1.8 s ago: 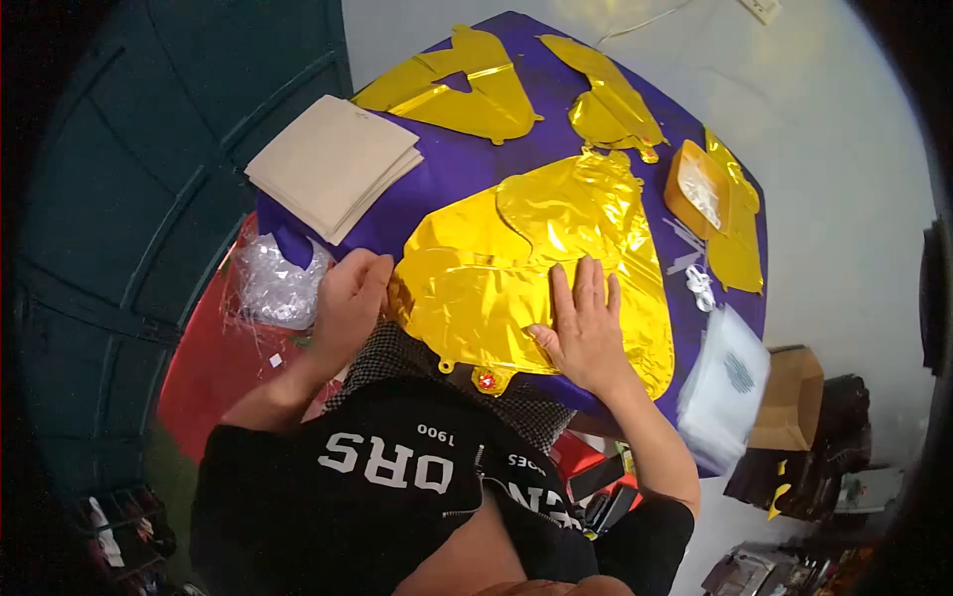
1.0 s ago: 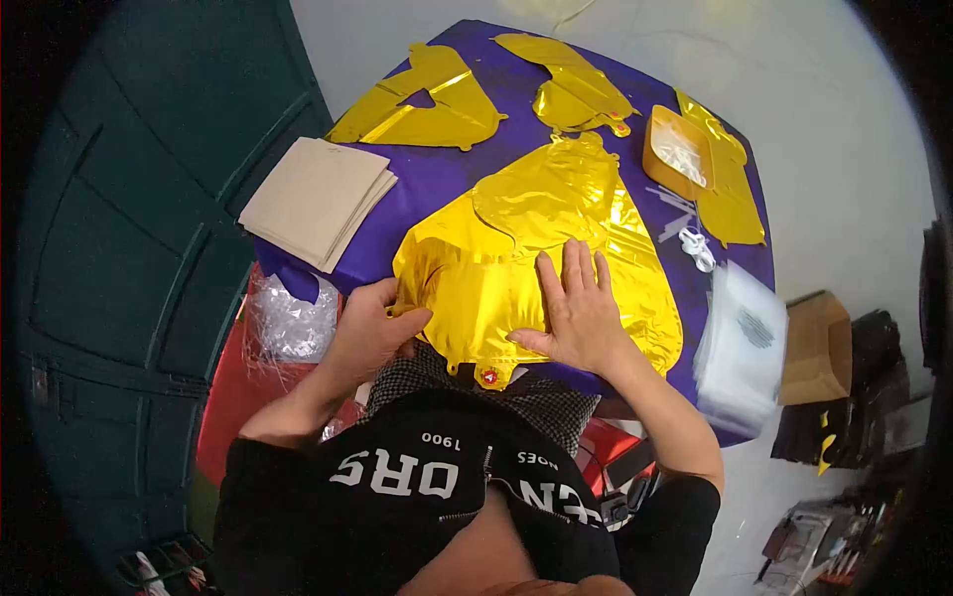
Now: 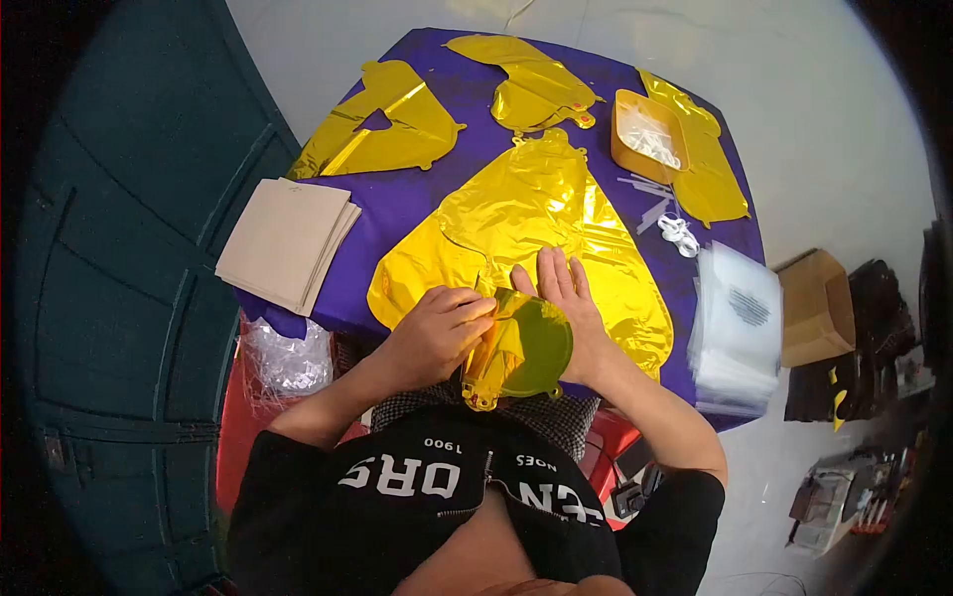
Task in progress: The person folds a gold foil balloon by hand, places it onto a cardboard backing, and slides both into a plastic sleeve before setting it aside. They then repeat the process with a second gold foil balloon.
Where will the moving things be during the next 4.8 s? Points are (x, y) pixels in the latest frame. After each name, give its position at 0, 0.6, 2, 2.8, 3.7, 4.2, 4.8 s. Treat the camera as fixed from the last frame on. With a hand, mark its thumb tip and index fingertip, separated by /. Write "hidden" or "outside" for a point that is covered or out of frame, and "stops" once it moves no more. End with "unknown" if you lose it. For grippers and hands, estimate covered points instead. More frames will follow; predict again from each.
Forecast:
gold foil balloon: (521, 261) (517, 265) (535, 265) (550, 267) (556, 273) (544, 271) (545, 270)
left hand: (474, 341)/(492, 321) (479, 342)/(488, 322) (449, 227)/(433, 229) (523, 238)/(523, 191) (527, 293)/(537, 212) stops
right hand: (521, 337)/(524, 268) (521, 320)/(533, 256) (509, 324)/(526, 261) (508, 339)/(497, 281) (656, 315)/(669, 319) (648, 296)/(652, 259) (644, 288)/(639, 256)

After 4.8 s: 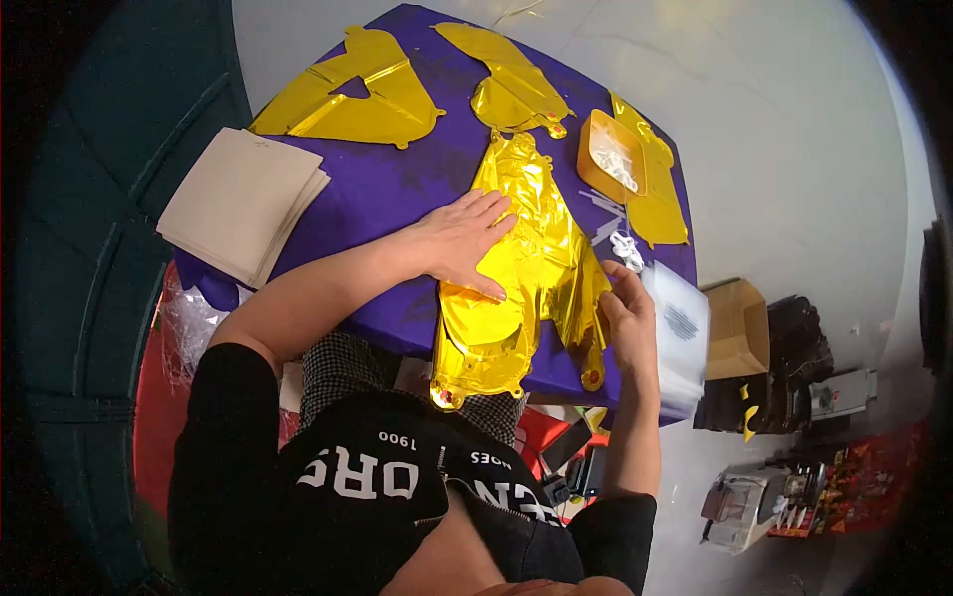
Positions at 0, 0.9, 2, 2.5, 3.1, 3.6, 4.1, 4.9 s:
left hand: (496, 293)/(510, 214) (482, 291)/(518, 219) (482, 266)/(509, 220) (466, 261)/(507, 219) (442, 222)/(451, 221) (440, 275)/(457, 254) (443, 284)/(461, 255) (446, 282)/(460, 255)
right hand: (604, 297)/(602, 267) (576, 287)/(579, 262) (540, 294)/(545, 250) (521, 293)/(535, 244) (512, 304)/(529, 248) (512, 310)/(533, 248) (555, 293)/(566, 250) (528, 291)/(548, 249)

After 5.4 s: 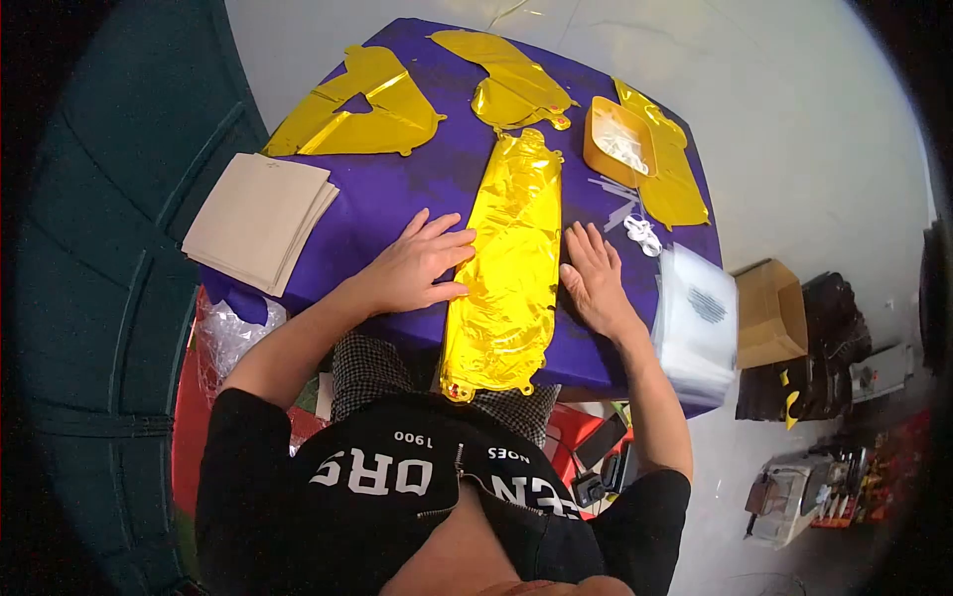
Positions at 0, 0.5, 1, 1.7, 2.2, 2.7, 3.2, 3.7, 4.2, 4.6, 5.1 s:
gold foil balloon: (509, 261) (509, 262) (509, 268) (527, 292) (507, 326) (508, 325) (529, 265) (530, 262) (527, 265) (526, 281) (516, 349)
left hand: (460, 294)/(468, 251) (459, 295)/(478, 264) (431, 281)/(476, 264) (473, 308)/(481, 292) (458, 336)/(462, 318) (458, 336)/(463, 329) (475, 293)/(462, 289) (476, 288)/(465, 267) (514, 317)/(522, 256) (510, 330)/(520, 269) (443, 347)/(438, 336)
right hand: (561, 272)/(573, 233) (550, 330)/(552, 271) (516, 359)/(500, 332) (555, 391)/(544, 360) (548, 372)/(545, 344) (548, 372)/(541, 345) (563, 343)/(582, 309) (562, 330)/(600, 292) (560, 325)/(584, 294) (554, 387)/(552, 402) (528, 405)/(512, 405)

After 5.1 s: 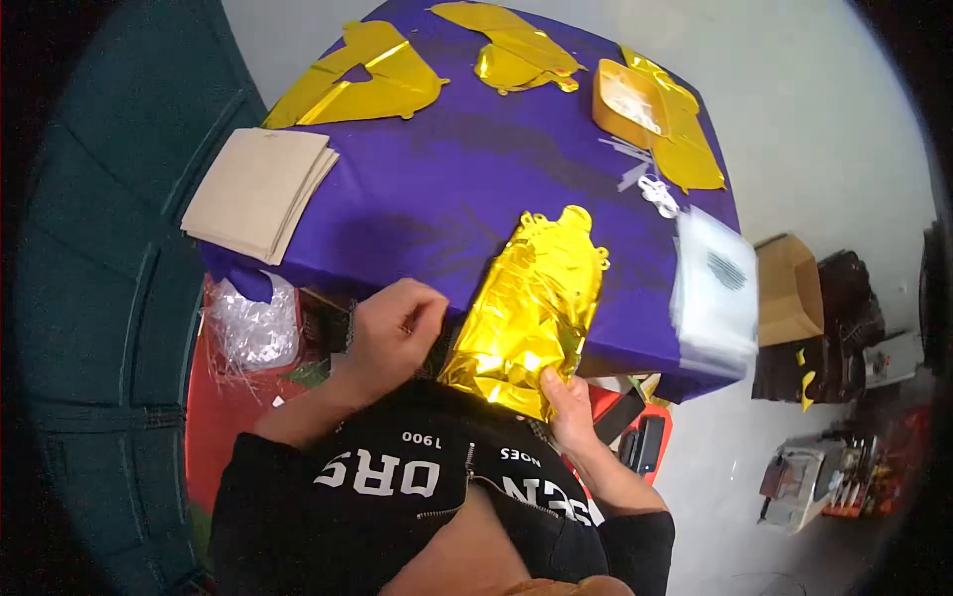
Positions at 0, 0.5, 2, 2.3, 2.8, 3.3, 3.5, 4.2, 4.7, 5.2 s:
gold foil balloon: (529, 313) (511, 330) (482, 329) (479, 332) (480, 344) (476, 389) (475, 389) (485, 321) (508, 275) (517, 221)
left hand: (448, 307)/(443, 296) (455, 338)/(451, 334) (442, 331)/(451, 338) (431, 325)/(438, 332) (437, 321)/(451, 324) (422, 316)/(445, 332) (437, 339)/(442, 349) (442, 302)/(459, 293) (465, 265)/(489, 249) (487, 231)/(504, 214)
right hand: (542, 373)/(526, 374) (521, 391)/(513, 414) (511, 353)/(502, 368) (512, 349)/(497, 355) (513, 354)/(499, 334) (526, 365)/(520, 376) (529, 366)/(512, 358) (549, 297)/(542, 311) (551, 279)/(545, 261) (541, 319)/(539, 284)

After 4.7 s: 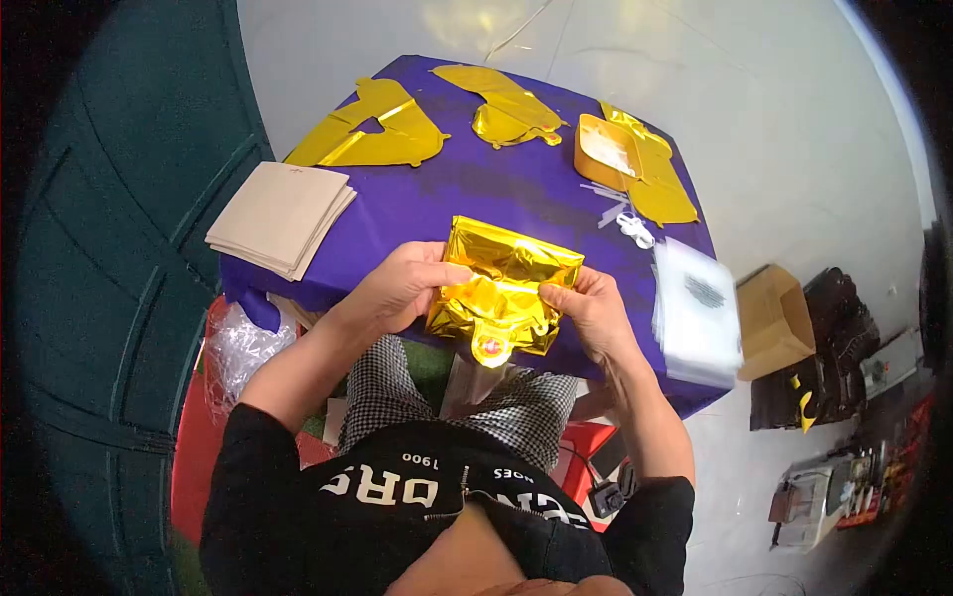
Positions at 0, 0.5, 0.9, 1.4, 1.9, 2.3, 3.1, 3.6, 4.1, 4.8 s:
gold foil balloon: (505, 286) (511, 241) (531, 247) (521, 239) (554, 249) (606, 296) stops
cardboard backing card: (278, 213) (278, 213) (278, 213) (278, 213) (278, 213) (278, 213) (276, 212) (285, 218) (327, 144) (462, 246)
left hand: (470, 274)/(488, 264) (487, 252)/(500, 239) (511, 261)/(523, 246) (506, 255)/(517, 243) (387, 147)/(398, 163) (295, 172)/(300, 167) (309, 176)/(291, 165) (319, 250)/(299, 235) (336, 165)/(334, 162) (493, 202)/(491, 200)
right hand: (541, 289)/(536, 276) (534, 323)/(531, 287) (544, 277)/(551, 263) (519, 313)/(525, 265) (591, 276)/(583, 266) (635, 300)/(634, 302) (636, 301)/(637, 306) (635, 299)/(634, 303) stops

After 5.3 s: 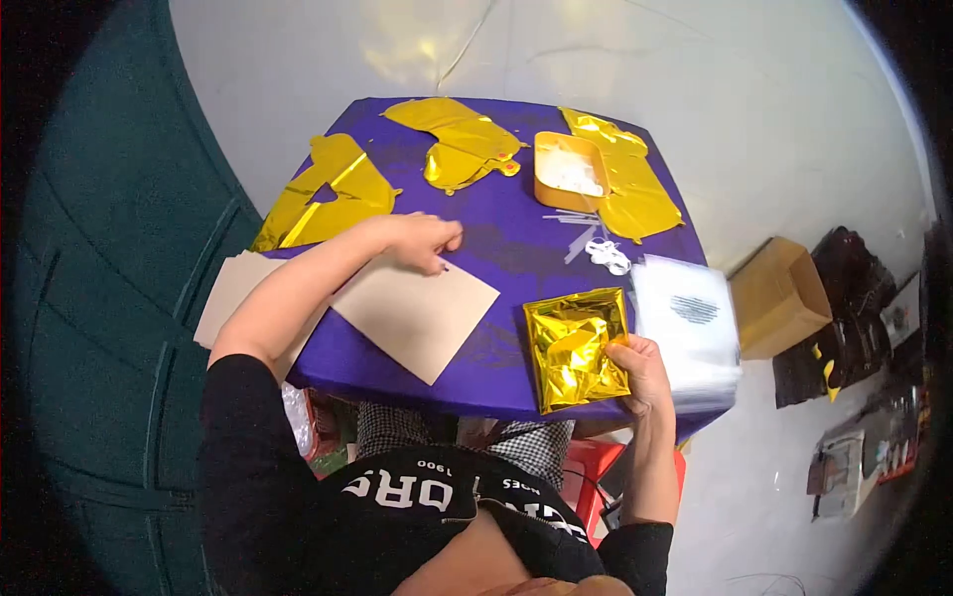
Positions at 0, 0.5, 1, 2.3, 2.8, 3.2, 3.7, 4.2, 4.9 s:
gold foil balloon: (578, 347) (578, 349) (577, 351) (577, 353) (576, 354) (573, 354) (573, 355) (580, 350) (495, 321)
cardboard backing card: (415, 310) (411, 324) (414, 346) (442, 327) stops
cardboard backing card: (415, 308) (414, 322) (419, 343) (405, 227) (276, 291) (264, 293) stops
white ribbon coil with straw: hidden hidden hidden hidden hidden hidden (600, 245) (507, 236) (415, 334)
left hand: (437, 271)/(442, 253) (424, 280)/(422, 266) (415, 404)/(449, 332) (373, 250)/(391, 228) (320, 324)/(311, 294) (551, 246)/(553, 245) (587, 234)/(589, 233) (501, 237)/(499, 234) (363, 287)/(372, 269)
right hand: (609, 347)/(603, 347) (609, 348)/(600, 345) (608, 349)/(599, 347) (606, 351)/(599, 351) (606, 352)/(599, 351) (604, 352)/(596, 350) (604, 354)/(597, 351) (611, 350)/(609, 353) (522, 300)/(510, 295)

